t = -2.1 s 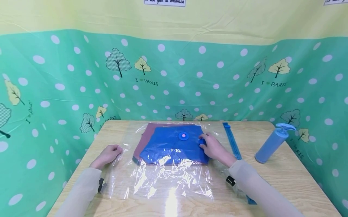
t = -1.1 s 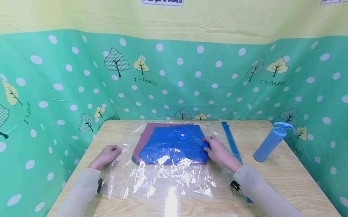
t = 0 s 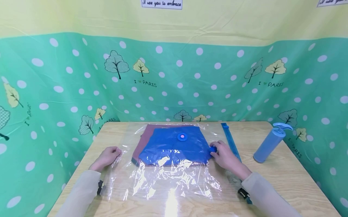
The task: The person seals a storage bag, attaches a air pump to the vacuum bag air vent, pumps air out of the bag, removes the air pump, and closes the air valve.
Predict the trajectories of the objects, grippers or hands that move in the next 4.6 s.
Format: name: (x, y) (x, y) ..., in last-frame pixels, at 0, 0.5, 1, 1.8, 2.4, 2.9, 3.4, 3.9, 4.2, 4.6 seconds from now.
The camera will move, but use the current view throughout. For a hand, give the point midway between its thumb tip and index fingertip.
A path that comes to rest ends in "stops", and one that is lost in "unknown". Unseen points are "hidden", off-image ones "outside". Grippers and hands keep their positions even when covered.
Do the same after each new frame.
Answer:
round blue valve cap: (213, 149) (217, 150) (223, 152) (232, 157) (237, 158) (243, 162) (250, 166) (254, 168) (255, 170) (257, 171)
right hand: (209, 150) (214, 151) (219, 152) (228, 157) (233, 158) (239, 162) (247, 166) (251, 169) (252, 171) (254, 173)

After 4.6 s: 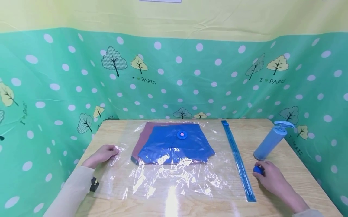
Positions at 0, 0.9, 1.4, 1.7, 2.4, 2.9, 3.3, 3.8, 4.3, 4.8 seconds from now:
right hand: (255, 171) (256, 171) (255, 172) (257, 171) (272, 150) (269, 146) (268, 146) (268, 145) stops

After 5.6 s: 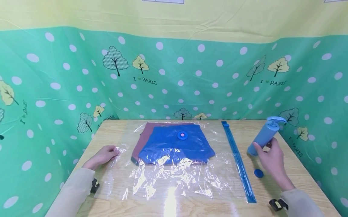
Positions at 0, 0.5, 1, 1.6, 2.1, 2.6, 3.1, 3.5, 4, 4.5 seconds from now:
light blue hand air pump: (264, 136) (260, 134) (253, 132) (249, 128) (244, 127) (241, 126) (237, 125) (232, 124) (225, 123) (218, 122)
right hand: (261, 140) (256, 137) (250, 136) (245, 132) (240, 131) (238, 130) (233, 129) (228, 129) (222, 127) (214, 127)

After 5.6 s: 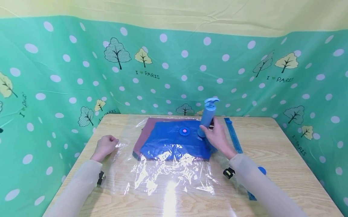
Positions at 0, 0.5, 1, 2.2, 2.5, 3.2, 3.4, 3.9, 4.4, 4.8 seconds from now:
light blue hand air pump: (207, 118) (200, 117) (194, 116) (186, 114) stops
left hand: (113, 143) (117, 137) (134, 132) (181, 116) (183, 115) stops
right hand: (203, 121) (196, 120) (190, 119) (184, 117) (184, 118) (186, 115) (188, 109) (184, 108) stops

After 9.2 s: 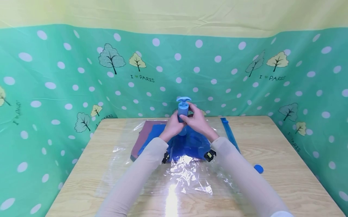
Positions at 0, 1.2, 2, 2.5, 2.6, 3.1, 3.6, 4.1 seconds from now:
left hand: (184, 117) (184, 118) (184, 117) (184, 117) (184, 117) (183, 117) (183, 115) (184, 108)
right hand: (180, 108) (179, 111) (179, 109) (180, 108) (180, 107) (178, 109) (179, 107) (179, 99)

